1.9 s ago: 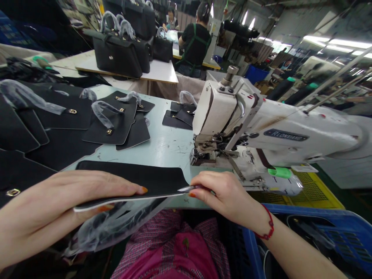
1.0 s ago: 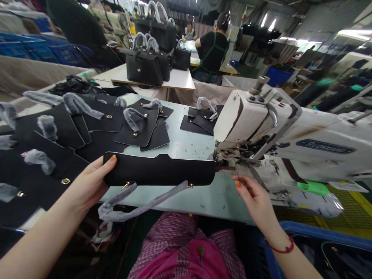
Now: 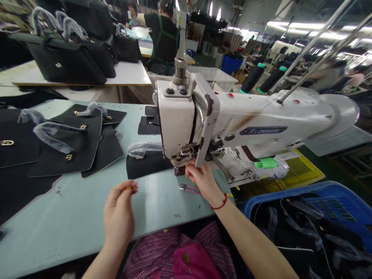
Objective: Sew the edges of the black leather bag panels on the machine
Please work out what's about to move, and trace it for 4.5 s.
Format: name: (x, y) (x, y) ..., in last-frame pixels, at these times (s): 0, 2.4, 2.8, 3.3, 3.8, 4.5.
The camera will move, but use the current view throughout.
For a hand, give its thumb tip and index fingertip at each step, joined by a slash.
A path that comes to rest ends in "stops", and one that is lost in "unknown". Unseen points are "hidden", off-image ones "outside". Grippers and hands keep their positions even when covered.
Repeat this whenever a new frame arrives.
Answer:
left hand: (141, 189)/(143, 184) (178, 175)/(182, 167) (153, 193)/(159, 188) (152, 208)/(160, 202) (153, 208)/(162, 203) (167, 205)/(170, 203)
right hand: (188, 168)/(190, 176) (194, 161)/(186, 161) (193, 164)/(182, 163) (196, 160)/(185, 164) (192, 164)/(186, 161) (176, 208)/(169, 204)

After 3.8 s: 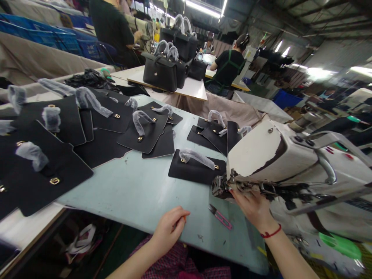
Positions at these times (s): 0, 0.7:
left hand: (184, 217)/(192, 216) (201, 223)/(200, 221)
right hand: (234, 193)/(228, 187) (208, 232)/(202, 223)

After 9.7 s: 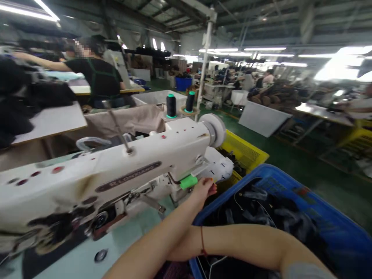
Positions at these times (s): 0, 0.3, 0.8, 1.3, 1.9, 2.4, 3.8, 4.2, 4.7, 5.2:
pink thread snips: hidden hidden (201, 160) (200, 159) (211, 159) (157, 236) (145, 227) stops
bobbin of black thread: hidden hidden (210, 193) (210, 192) (183, 234) outside outside outside outside (105, 248)
left hand: (213, 179)/(212, 181) (214, 192)/(212, 190) (212, 193)/(209, 190) (213, 192)/(210, 190) (218, 198)/(217, 194) outside outside outside outside outside
right hand: (173, 260)/(172, 262) (227, 205)/(227, 200) (203, 164)/(205, 162) (201, 162)/(204, 161) (211, 162)/(213, 161) (163, 237)/(163, 236) outside outside outside (103, 255)/(110, 249)

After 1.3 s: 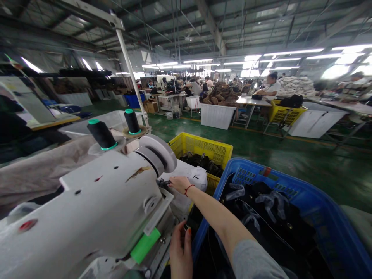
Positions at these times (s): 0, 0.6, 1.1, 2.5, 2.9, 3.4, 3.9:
pink thread snips: (166, 184) (178, 180) outside outside stops
bobbin of black thread: (185, 228) outside hidden hidden hidden hidden outside
left hand: (187, 229)/(186, 223) (195, 233)/(195, 225) unknown
right hand: (169, 186)/(172, 182) (179, 183)/(181, 180) outside unknown

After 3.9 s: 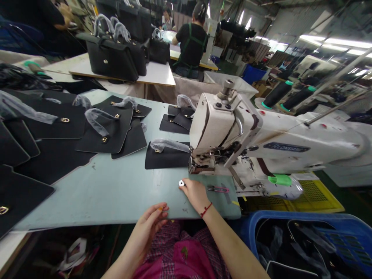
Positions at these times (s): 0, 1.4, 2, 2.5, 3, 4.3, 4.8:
black leather flap with wrapped handle: (167, 156) (167, 156) (167, 156) (167, 156) (167, 156) (167, 156) (165, 139)
metal bobbin case: hidden (183, 210) (180, 206) (205, 173) hidden hidden hidden
bobbin of black thread: (182, 184) (180, 212) (178, 209) hidden hidden hidden hidden
sewing machine handwheel: (362, 147) (362, 147) (362, 147) (362, 147) (362, 147) (362, 147) (354, 143)
left hand: (163, 207)/(164, 205) (183, 210)/(182, 206) (177, 207)/(177, 200) (172, 198)/(171, 187) (169, 204)/(173, 200) (176, 165)/(174, 161) (164, 137)/(167, 143)
right hand: (181, 187)/(184, 186) (190, 203)/(188, 208) (195, 212)/(189, 194) (207, 178)/(205, 178) (202, 167)/(198, 165) outside (347, 129)/(348, 136)

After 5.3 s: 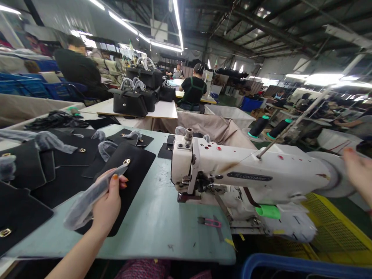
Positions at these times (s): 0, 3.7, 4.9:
black leather flap with wrapped handle: (120, 184) (158, 167) (158, 167)
sewing machine handwheel: (335, 175) (321, 170) hidden
right hand: (341, 155)/(340, 168) (190, 218)/(185, 205) (189, 226)/(192, 216)

